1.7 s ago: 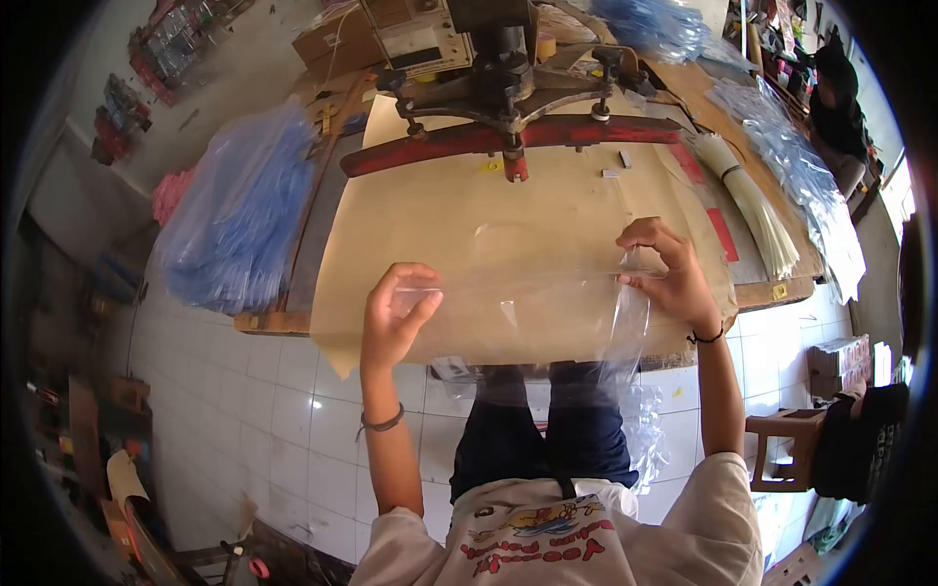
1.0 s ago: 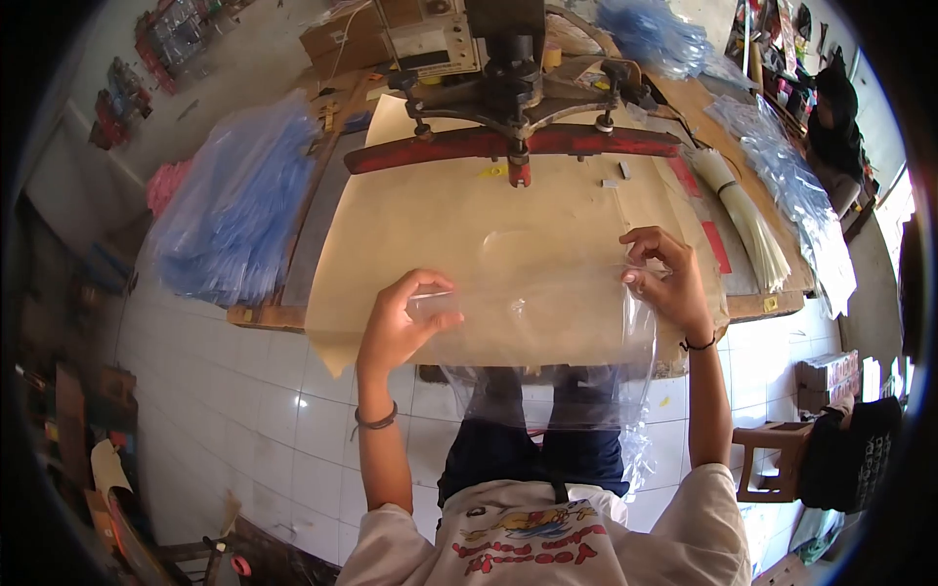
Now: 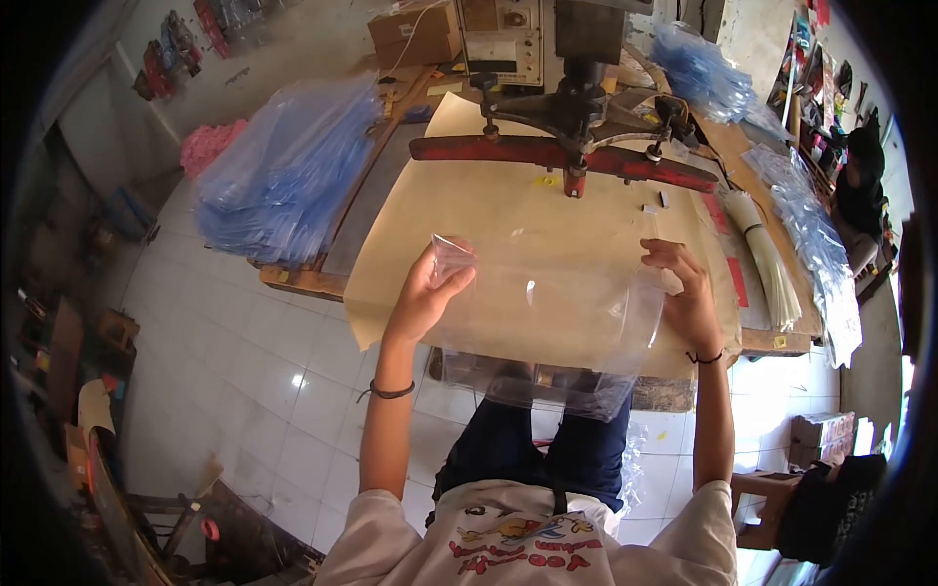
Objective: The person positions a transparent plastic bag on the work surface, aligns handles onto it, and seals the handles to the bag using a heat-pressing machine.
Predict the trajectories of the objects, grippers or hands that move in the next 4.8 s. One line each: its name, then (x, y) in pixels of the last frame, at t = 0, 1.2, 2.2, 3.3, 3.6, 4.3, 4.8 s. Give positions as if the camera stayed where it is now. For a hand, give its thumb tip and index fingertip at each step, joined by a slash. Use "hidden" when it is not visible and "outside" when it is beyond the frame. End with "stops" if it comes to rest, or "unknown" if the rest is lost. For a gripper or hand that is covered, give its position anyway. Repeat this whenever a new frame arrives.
transparent plastic bag: (548, 328) (545, 326) (547, 324) (552, 336) (555, 343) stops
left hand: (471, 270)/(467, 251) (459, 265)/(463, 261) (454, 290)/(457, 286) (454, 307)/(461, 309) (458, 316)/(465, 317) (457, 326)/(466, 326) (455, 317)/(462, 318)
right hand: (648, 287)/(644, 261) (621, 267)/(619, 266) (620, 279)/(618, 279) (618, 292)/(620, 285) (616, 295)/(613, 289) (619, 305)/(617, 298) (619, 292)/(615, 287)

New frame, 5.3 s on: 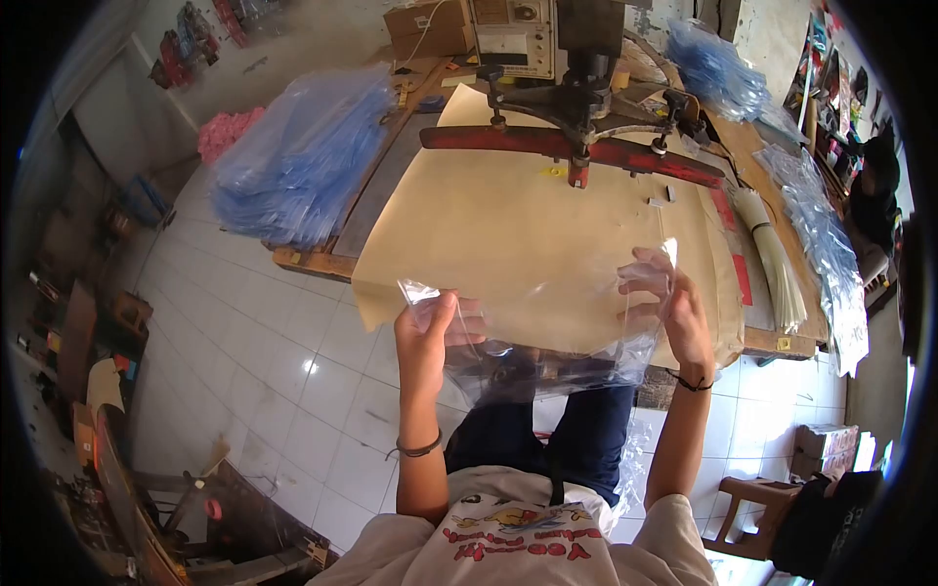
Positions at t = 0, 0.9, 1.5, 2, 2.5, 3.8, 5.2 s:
transparent plastic bag: (542, 331) (537, 342) (548, 316) (551, 312) (547, 322) (436, 241) (484, 230)
left hand: (447, 292)/(457, 291) (429, 285)/(442, 302) (468, 220)/(466, 235) (494, 252)/(467, 240) (483, 231)/(475, 242) (498, 449)/(514, 381) (442, 299)/(451, 271)
right hand: (669, 279)/(639, 253) (638, 279)/(628, 288) (650, 234)/(641, 265) (627, 263)/(636, 265) (630, 252)/(633, 269) (582, 266)/(581, 271) (576, 199)/(574, 193)

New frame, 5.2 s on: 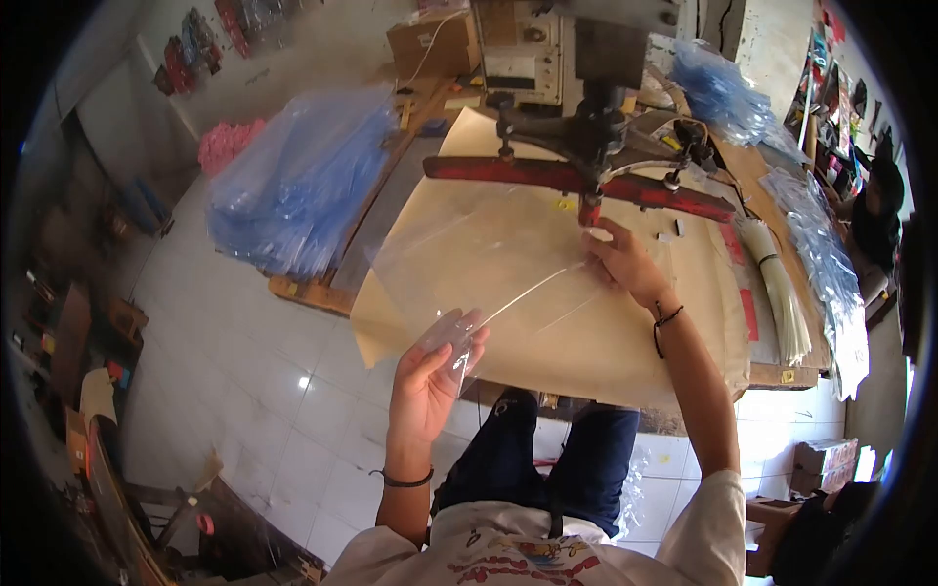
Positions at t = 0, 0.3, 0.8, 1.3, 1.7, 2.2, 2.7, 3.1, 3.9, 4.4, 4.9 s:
transparent plastic bag: (491, 271) (506, 248) (529, 227) (546, 215) (553, 203) (560, 199) (581, 206) (579, 203) (607, 205) stops
left hand: (447, 348)/(456, 315) (444, 310)/(451, 282) (451, 257)/(447, 234) (467, 217)/(459, 205) (486, 199)/(475, 189) (503, 232)/(507, 198) (543, 218)/(552, 187) (550, 219)/(557, 193) (575, 231)/(584, 210) (585, 227)/(601, 206) (572, 227)/(578, 215)
right hand: (585, 237)/(583, 229) (600, 232)/(593, 222) (613, 223)/(614, 210) (621, 229)/(628, 210) (622, 244)/(627, 221) (629, 233)/(629, 218) (642, 242)/(643, 225) (622, 248)/(630, 223) (633, 246)/(650, 221) (644, 248)/(659, 226) (652, 252)/(662, 231)

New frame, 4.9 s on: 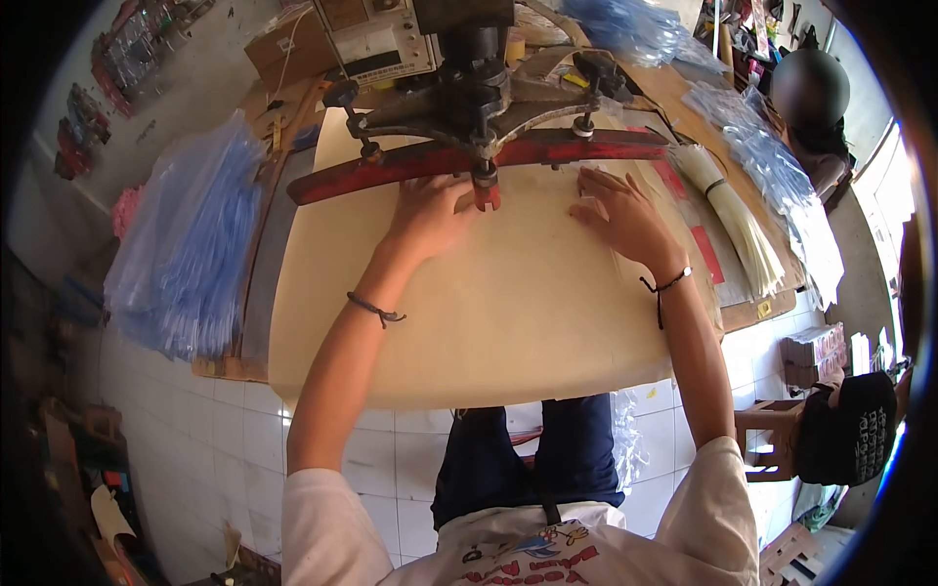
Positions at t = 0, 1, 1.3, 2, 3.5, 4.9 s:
transparent plastic bag: (516, 173) (516, 177) (521, 177) (512, 176) (533, 186) (502, 171)
left hand: (475, 210)/(479, 193) (473, 227)/(472, 204) (470, 229)/(477, 197) (471, 228)/(476, 200) (446, 239)/(440, 212) (428, 237)/(426, 202)
right hand: (577, 214)/(584, 184) (602, 197)/(599, 153) (601, 200)/(599, 168) (604, 200)/(597, 185) (601, 200)/(614, 158) (598, 212)/(594, 165)

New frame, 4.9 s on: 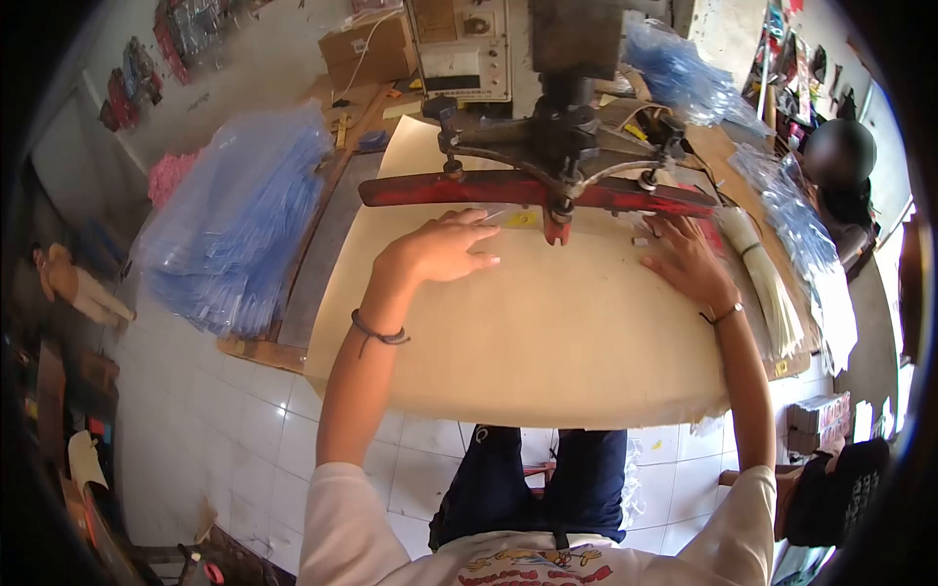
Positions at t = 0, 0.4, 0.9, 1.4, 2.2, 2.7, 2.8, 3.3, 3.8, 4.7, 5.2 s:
left hand: (492, 260)/(491, 226) (498, 272)/(499, 227) (505, 260)/(485, 219) (501, 257)/(480, 216) (501, 260)/(478, 218) (499, 258)/(478, 218) (500, 257)/(481, 217) (501, 304)/(479, 259) (505, 455)/(494, 423) unknown
right hand: (648, 261)/(650, 217) (654, 257)/(672, 215) (660, 260)/(656, 250) (664, 254)/(658, 245) (659, 269)/(658, 242) (659, 275)/(660, 244) (660, 274)/(660, 244) (662, 295)/(664, 269) (596, 433)/(600, 413) unknown

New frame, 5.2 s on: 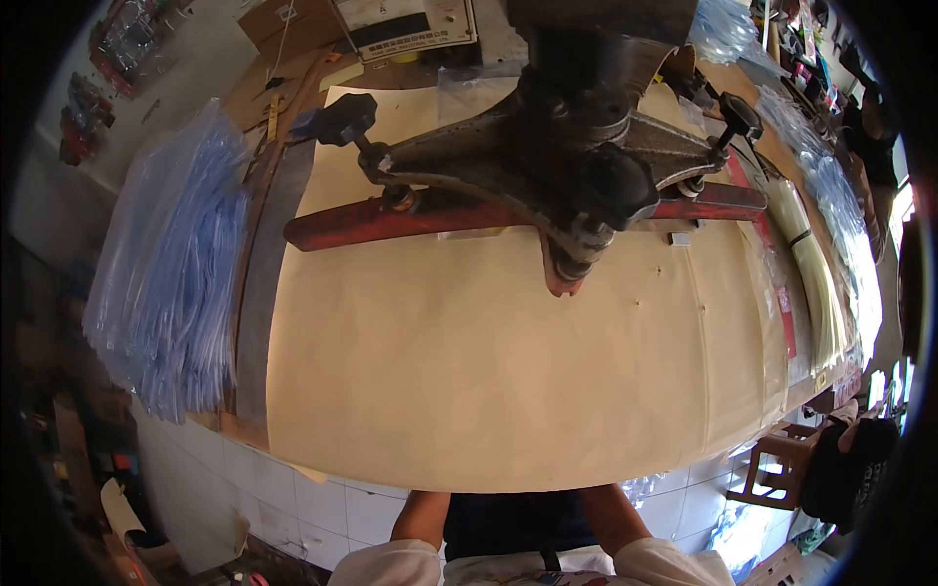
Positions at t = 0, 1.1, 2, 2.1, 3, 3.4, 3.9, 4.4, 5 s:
clear plastic handle strip: hidden hidden hidden hidden hidden (884, 295) (632, 390) (582, 341) (579, 330)

